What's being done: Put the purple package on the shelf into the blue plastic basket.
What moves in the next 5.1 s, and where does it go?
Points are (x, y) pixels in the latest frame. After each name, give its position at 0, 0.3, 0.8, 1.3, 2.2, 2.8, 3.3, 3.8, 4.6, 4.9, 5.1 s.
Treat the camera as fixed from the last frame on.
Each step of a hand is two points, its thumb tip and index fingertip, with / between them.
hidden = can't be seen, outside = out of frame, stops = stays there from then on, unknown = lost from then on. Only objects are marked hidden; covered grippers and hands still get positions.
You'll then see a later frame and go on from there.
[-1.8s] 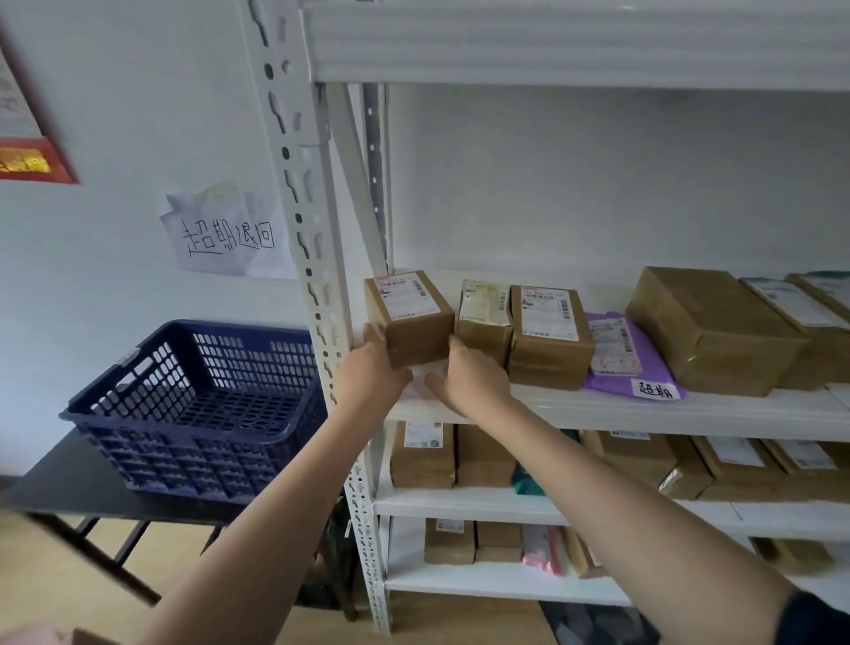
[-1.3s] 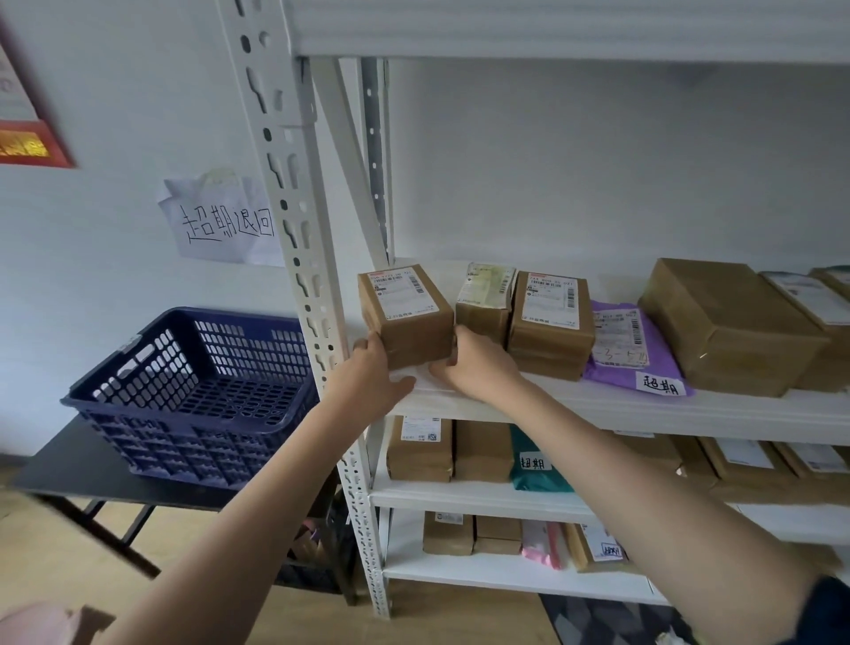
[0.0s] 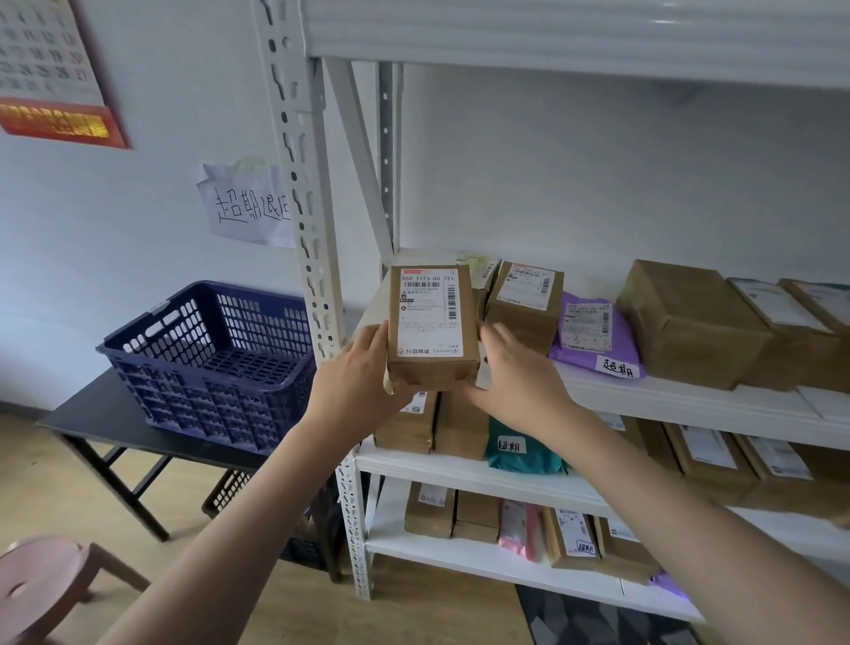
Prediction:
small cardboard box with white label: (432, 326) (404, 336) (408, 295) (405, 275) stops
narrow cardboard box with yellowish label: (478, 275) (478, 275) (478, 275) (478, 275) (472, 282) (461, 327) (467, 314) (462, 320) (460, 284) stops
left hand: (419, 381)/(396, 327) (398, 391)/(380, 333) (392, 331)/(380, 305) (386, 306)/(369, 280) (453, 323)/(442, 314) (449, 373)/(439, 341) (459, 365)/(440, 309) (458, 372)/(443, 317) (453, 317)/(435, 322) (453, 330)/(446, 341) (493, 333)/(484, 317)
right hand: (452, 380)/(470, 330) (424, 380)/(432, 338) (420, 332)/(441, 301) (465, 333)/(480, 310) (474, 328)/(479, 318) (480, 375)/(496, 334) (469, 368)/(494, 312) (464, 369)/(483, 322) (473, 315)/(480, 318) (513, 336)/(518, 324) (554, 340)/(558, 329)

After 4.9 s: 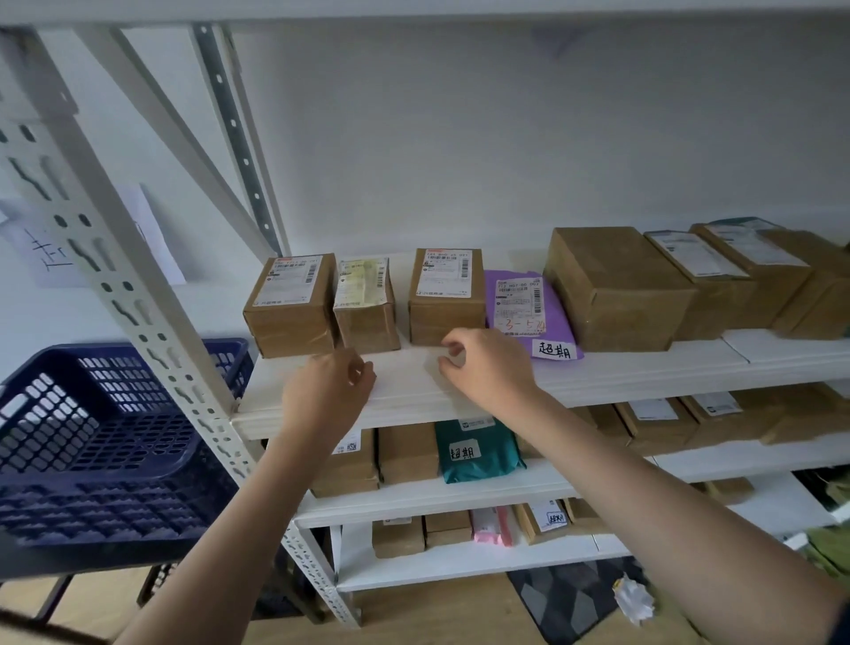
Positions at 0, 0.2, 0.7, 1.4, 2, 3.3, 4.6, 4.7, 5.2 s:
medium cardboard box with white label: (446, 294) (446, 294) (453, 293) (459, 360) (454, 333) (435, 313) stops
purple package: (527, 314) (527, 314) (527, 314) (527, 314) (527, 314) (527, 314) (555, 382) (549, 381) (540, 378)
left hand: (366, 363)/(361, 377) (413, 358)/(399, 338) (427, 345)/(405, 326) (428, 430)/(413, 396) (434, 388)/(410, 345) (420, 359)/(397, 347) (527, 423)/(503, 399) (529, 405)/(494, 379) (530, 397)/(491, 382)
right hand: (437, 354)/(440, 336) (483, 347)/(485, 332) (476, 338)/(492, 328) (500, 417)/(506, 392) (470, 394)/(476, 336) (461, 348)/(464, 320) (596, 414)/(597, 403) (582, 405)/(591, 401) (552, 387)/(580, 384)

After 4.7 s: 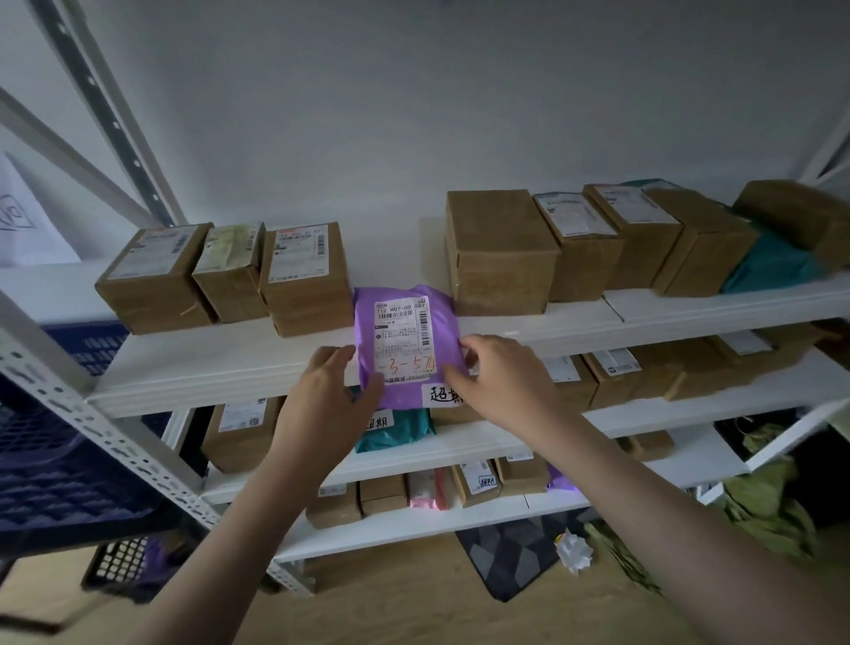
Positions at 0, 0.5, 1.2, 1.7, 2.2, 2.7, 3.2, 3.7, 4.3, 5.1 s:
purple package: (408, 344) (401, 342) (212, 361) outside outside outside outside outside (101, 400) (80, 397)
left hand: (384, 369)/(359, 345) (391, 361)/(363, 348) (218, 401)/(202, 383) outside outside outside outside outside (91, 424)/(103, 417) (65, 406)/(78, 400)
right hand: (439, 367)/(456, 363) (412, 350)/(445, 347) (285, 376)/(318, 345) outside outside outside outside outside (120, 406)/(121, 405) (99, 388)/(115, 391)

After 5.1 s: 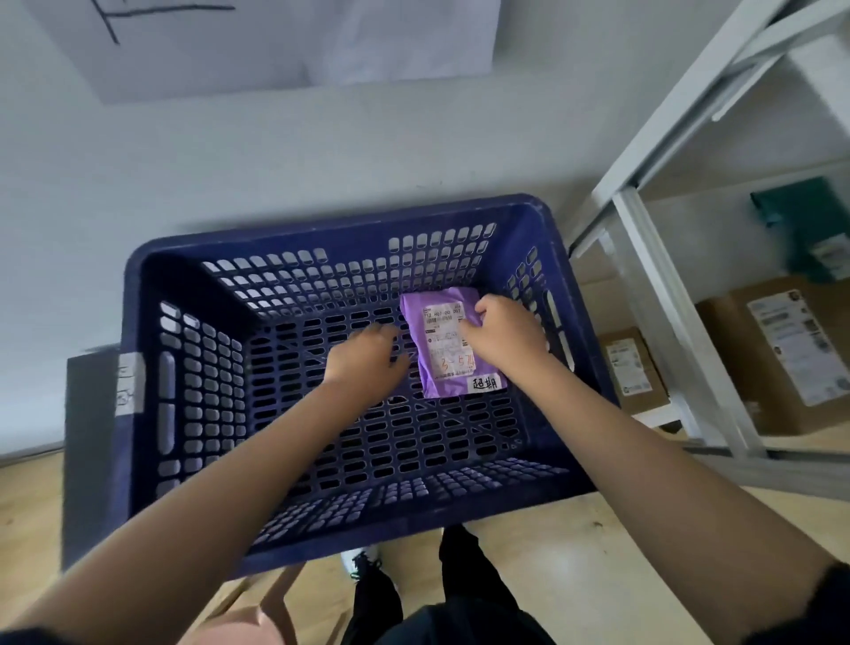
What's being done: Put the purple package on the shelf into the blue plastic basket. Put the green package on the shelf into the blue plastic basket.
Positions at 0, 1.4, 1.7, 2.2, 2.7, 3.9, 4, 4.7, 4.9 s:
purple package: (450, 342) (494, 373) (494, 373) (494, 373) hidden hidden hidden hidden hidden
left hand: (405, 351)/(393, 333) outside outside outside outside outside outside outside outside
right hand: (462, 322)/(478, 323) outside outside outside outside outside outside outside outside

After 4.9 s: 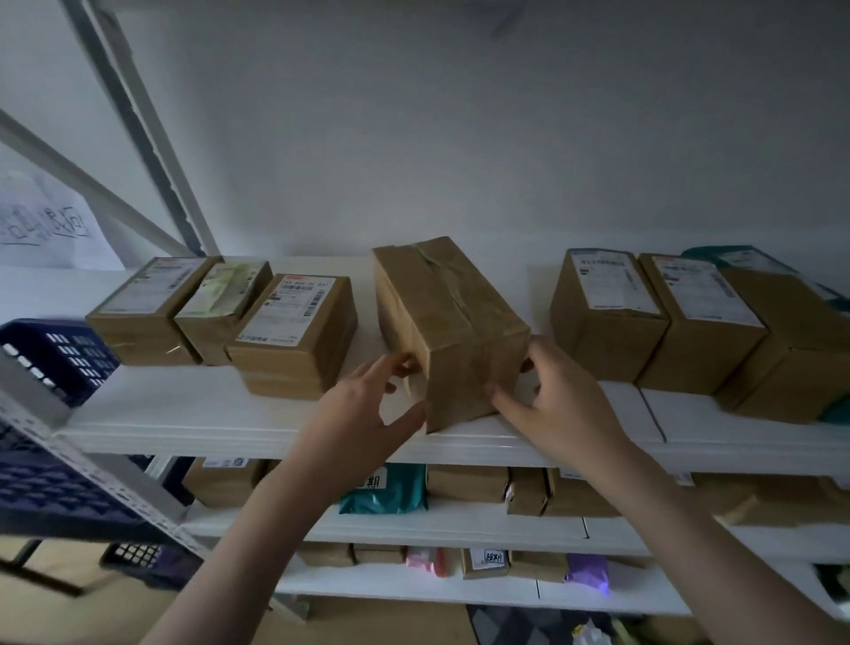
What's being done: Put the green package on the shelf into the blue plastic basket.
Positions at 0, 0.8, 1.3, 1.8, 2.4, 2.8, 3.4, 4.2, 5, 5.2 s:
large cardboard box: (449, 330) (427, 331) (455, 321) (469, 276) (438, 326) (392, 322) stops
small cardboard box with blue-marked label: (608, 313) (608, 313) (608, 313) (608, 313) (608, 313) (608, 313) (608, 313) (607, 304) (634, 377) (639, 331)
left hand: (435, 402)/(416, 352) (373, 393)/(350, 338) (439, 394)/(404, 317) (446, 375)/(417, 305) (411, 404)/(384, 327) (352, 384)/(339, 395) (501, 390)/(497, 401) (600, 334)/(568, 316) (651, 449)/(607, 381) (647, 425)/(608, 351)
right hand: (485, 386)/(501, 362) (442, 376)/(447, 328) (479, 373)/(497, 302) (504, 366)/(540, 300) (467, 397)/(491, 326) (433, 381)/(453, 316) (605, 394)/(604, 364) (616, 354)/(625, 332) (642, 452)/(643, 383) (651, 424)/(665, 345)

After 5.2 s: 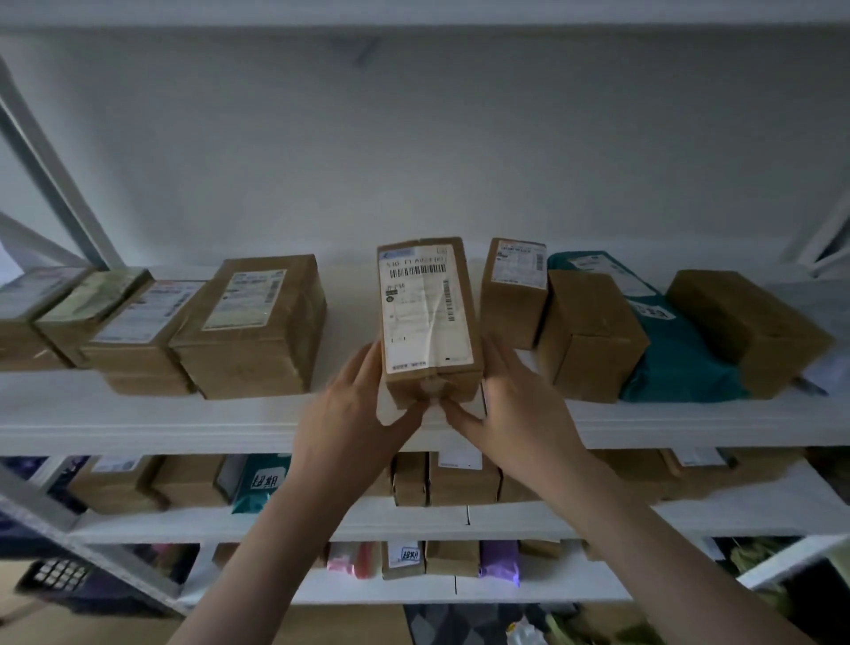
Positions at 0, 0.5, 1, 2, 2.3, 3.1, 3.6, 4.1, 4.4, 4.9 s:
small cardboard box with blue-marked label: (428, 321) (397, 307) (348, 331) (335, 325) stops
small cardboard box with red-marked label: (514, 290) (514, 290) (514, 290) (514, 289) (511, 283) (489, 340) (483, 277) (447, 338) (429, 322) (438, 321)
left hand: (429, 401)/(402, 338) (393, 395)/(359, 322) (343, 387)/(325, 360) (491, 336)/(479, 314) (495, 332)/(486, 311) (487, 400)/(457, 338) (461, 359)/(440, 298) (440, 399)/(422, 344) (414, 370)/(394, 359) (508, 391)/(489, 374)
right hand: (437, 401)/(458, 333) (409, 391)/(427, 323) (357, 379)/(370, 333) (492, 347)/(548, 299) (506, 342)/(531, 301) (508, 402)/(515, 350) (506, 359)/(526, 296) (466, 393)/(471, 332) (450, 380)/(459, 322) (615, 389)/(615, 358)

